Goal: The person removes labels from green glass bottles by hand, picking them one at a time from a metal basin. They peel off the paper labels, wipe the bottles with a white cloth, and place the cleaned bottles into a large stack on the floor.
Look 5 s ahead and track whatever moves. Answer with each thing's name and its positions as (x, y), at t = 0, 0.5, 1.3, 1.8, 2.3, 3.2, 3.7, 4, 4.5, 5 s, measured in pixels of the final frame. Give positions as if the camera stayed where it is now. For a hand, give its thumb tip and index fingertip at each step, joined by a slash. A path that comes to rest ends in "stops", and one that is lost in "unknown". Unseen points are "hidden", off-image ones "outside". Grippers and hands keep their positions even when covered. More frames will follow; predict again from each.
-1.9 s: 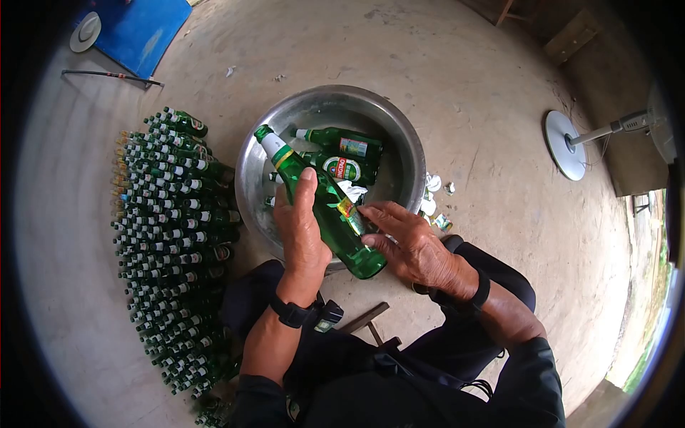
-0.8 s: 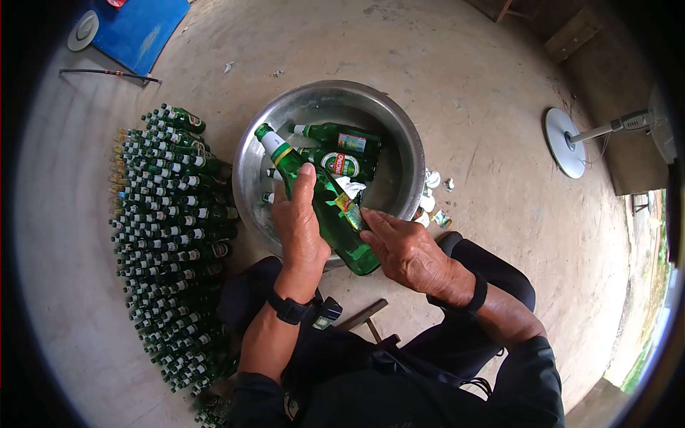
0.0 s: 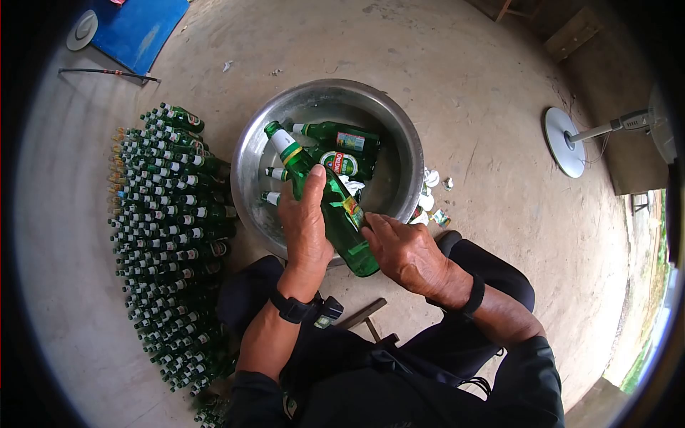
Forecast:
green glass beer bottle: (327, 204) (328, 204) (324, 215) (332, 208) (336, 203) (319, 201) (314, 202) (315, 207) (306, 214) (309, 216)
small rectangular paper label: (353, 212) (356, 211) (344, 222) (362, 224) (365, 216) (360, 225) (365, 227) (364, 227) (382, 207) hidden
left hand: (316, 166)/(317, 164) (323, 166)/(323, 168) (300, 173)/(311, 170) (324, 176)/(325, 172) (334, 179)/(332, 177) (305, 176)/(308, 166) (283, 173)/(308, 168) (276, 171)/(319, 174) (249, 175)/(310, 168) (254, 178)/(316, 167)
right hand: (366, 238)/(373, 222) (371, 234)/(372, 217) (361, 243)/(366, 230) (354, 236)/(366, 221) (365, 226)/(375, 220) (371, 213)/(371, 219) (380, 203)/(381, 213) (381, 200)/(379, 208) (398, 188)/(395, 197) (444, 182)/(451, 184)

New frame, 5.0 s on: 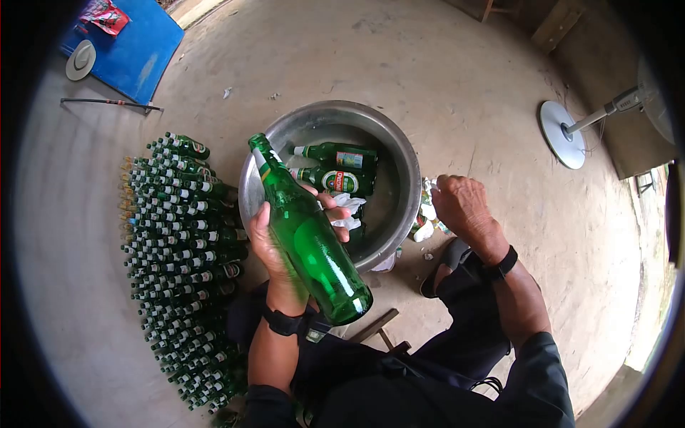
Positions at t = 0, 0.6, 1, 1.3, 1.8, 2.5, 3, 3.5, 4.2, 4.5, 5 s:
green glass beer bottle: (309, 233) (320, 231) (327, 226) (336, 215) (327, 217) (331, 208) (339, 207) (333, 202) (346, 206) (353, 208) (354, 211)
oval Tsingtao paper label: hidden hidden hidden hidden (322, 249) (348, 243) (353, 242) (351, 237) (358, 240) (361, 245) (361, 245)
left hand: (257, 202)/(312, 189) (270, 199)/(321, 190) (276, 195)/(330, 190) (276, 193)/(334, 178) (283, 196)/(333, 188) (298, 213)/(340, 184) (324, 207)/(339, 195) (311, 203)/(341, 195) (309, 204)/(343, 191) (316, 204)/(350, 195) (317, 203)/(353, 196)
right hand: (438, 190)/(444, 191) (449, 188)/(454, 192) (364, 253)/(360, 227) (367, 247)/(346, 241) (365, 224)/(344, 244) (389, 207)/(345, 234) (366, 221)/(368, 201) (361, 257)/(366, 211) (370, 229)/(373, 210) (373, 225)/(376, 218) (375, 222)/(373, 208)

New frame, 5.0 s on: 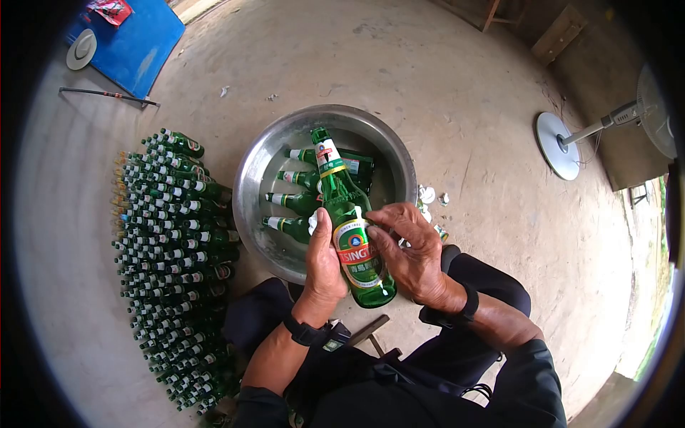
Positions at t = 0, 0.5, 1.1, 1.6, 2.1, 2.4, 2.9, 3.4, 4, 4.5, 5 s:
green glass beer bottle: (352, 219) (354, 218) (358, 219) (360, 220) (360, 221) (360, 222) (359, 219) (360, 219) (333, 205) (338, 208) (330, 211)
oval Tsingtao paper label: (359, 254) (362, 255) (367, 258) (368, 260) (368, 259) (369, 259) (369, 255) (371, 256) (362, 229) (366, 227) (360, 231)
left hand: (315, 210)/(351, 204) (322, 212)/(353, 203) (327, 214)/(356, 205) (337, 214)/(359, 206) (339, 213)/(362, 206) (342, 214)/(362, 207) (340, 211)/(360, 203) (339, 212)/(359, 205) (339, 209)/(340, 198) (346, 210)/(339, 198) (332, 203)/(335, 198)
right hand: (373, 231)/(372, 217) (371, 233)/(369, 217) (372, 235)/(371, 220) (375, 233)/(378, 226) (376, 240)/(378, 227) (375, 237)/(378, 228) (376, 236)/(371, 219) (378, 242)/(374, 229) (354, 252)/(373, 238) (369, 234)/(379, 235) (355, 252)/(374, 237)

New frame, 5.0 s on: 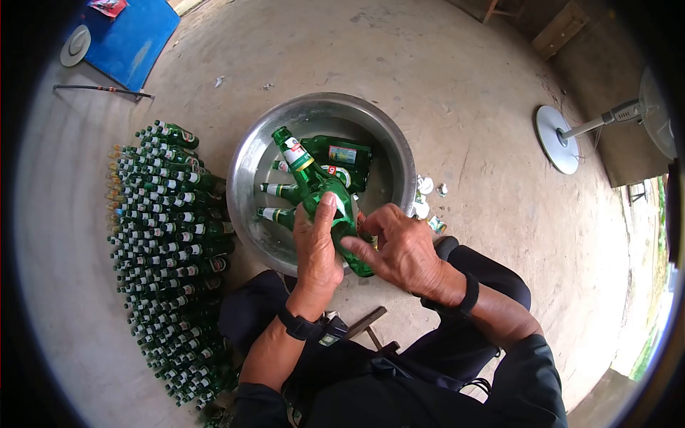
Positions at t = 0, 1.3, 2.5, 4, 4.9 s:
green glass beer bottle: (326, 202) (334, 206) (310, 205) (258, 230) (305, 218)
oval Tsingtao paper label: (358, 223) (362, 219) (338, 216) (280, 232) hidden
white cloth: (316, 211) (316, 211) (316, 211) (361, 205) (307, 230)
left hand: (328, 193)/(332, 188) (307, 187)/(336, 184) (280, 187)/(303, 181) (249, 219)/(256, 208) (312, 210)/(302, 215)
right hand: (352, 244)/(372, 229) (373, 218)/(378, 229) (358, 232)/(369, 231) (363, 210)/(368, 197) (294, 237)/(301, 230)

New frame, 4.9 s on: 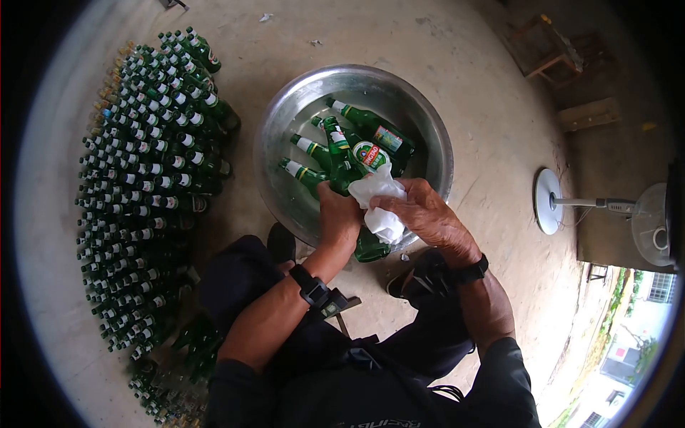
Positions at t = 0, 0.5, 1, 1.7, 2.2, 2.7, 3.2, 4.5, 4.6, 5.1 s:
green glass beer bottle: (352, 187) (354, 192) (355, 191) (359, 196) (343, 185) (338, 185) (342, 185) (363, 197) (362, 198) (389, 204)
oval Tsingtao paper label: hidden hidden hidden hidden (376, 195) (374, 196) (379, 202) (384, 205) (381, 205) (393, 208)
white cloth: (380, 202) (375, 194) (389, 190) (385, 189) (410, 166) (388, 175) stops
left hand: (368, 182)/(345, 182) (362, 181)/(348, 181) (368, 175)/(352, 180) (372, 179)/(361, 182) (352, 166)/(344, 164) (348, 165)/(352, 159) (353, 173)/(352, 166) (367, 171)/(373, 169) (362, 174)/(367, 173) (363, 180)/(371, 195)
right hand: (372, 205)/(367, 199) (383, 190)/(366, 179) (395, 181)/(378, 176) (385, 166)/(384, 160) (414, 149)/(409, 148) (431, 169)/(436, 137) (353, 377)/(346, 343) (542, 359)/(528, 368) (544, 384)/(532, 407) (427, 224)/(411, 227)

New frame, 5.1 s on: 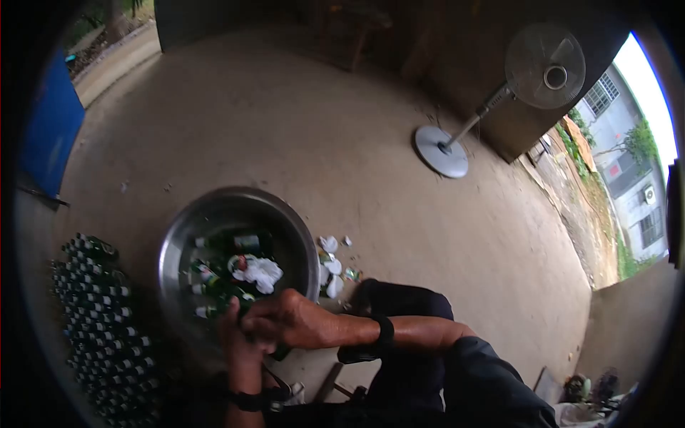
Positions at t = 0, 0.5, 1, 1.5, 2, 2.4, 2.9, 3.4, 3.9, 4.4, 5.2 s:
green glass beer bottle: (244, 312) (238, 308) (243, 308) (250, 312) (249, 318) (252, 323) (259, 319) (258, 306) (254, 310) (227, 308) (229, 309)
oval Tsingtao paper label: (256, 309) (256, 310) (247, 301) (261, 305) (262, 309) (268, 310) (279, 311) (277, 299) (267, 303) (250, 306) (250, 301)
left hand: (229, 302)/(246, 305) (219, 299)/(232, 286) (236, 300)/(236, 294) (239, 299)/(242, 293) (237, 306)/(241, 302) (235, 309)/(240, 300) (246, 300)/(257, 297) (246, 292)/(250, 290) (242, 293)/(249, 290) (216, 295)/(222, 289) (212, 294)/(221, 289)
right hand: (249, 324)/(249, 329) (256, 297)/(258, 278) (249, 319)/(255, 296) (260, 313)/(265, 298) (258, 310)/(264, 305) (265, 318)/(279, 313) (268, 330)/(280, 324) (272, 308)/(281, 305) (265, 308)/(278, 306) (261, 326)/(260, 307) (263, 316)/(269, 312)

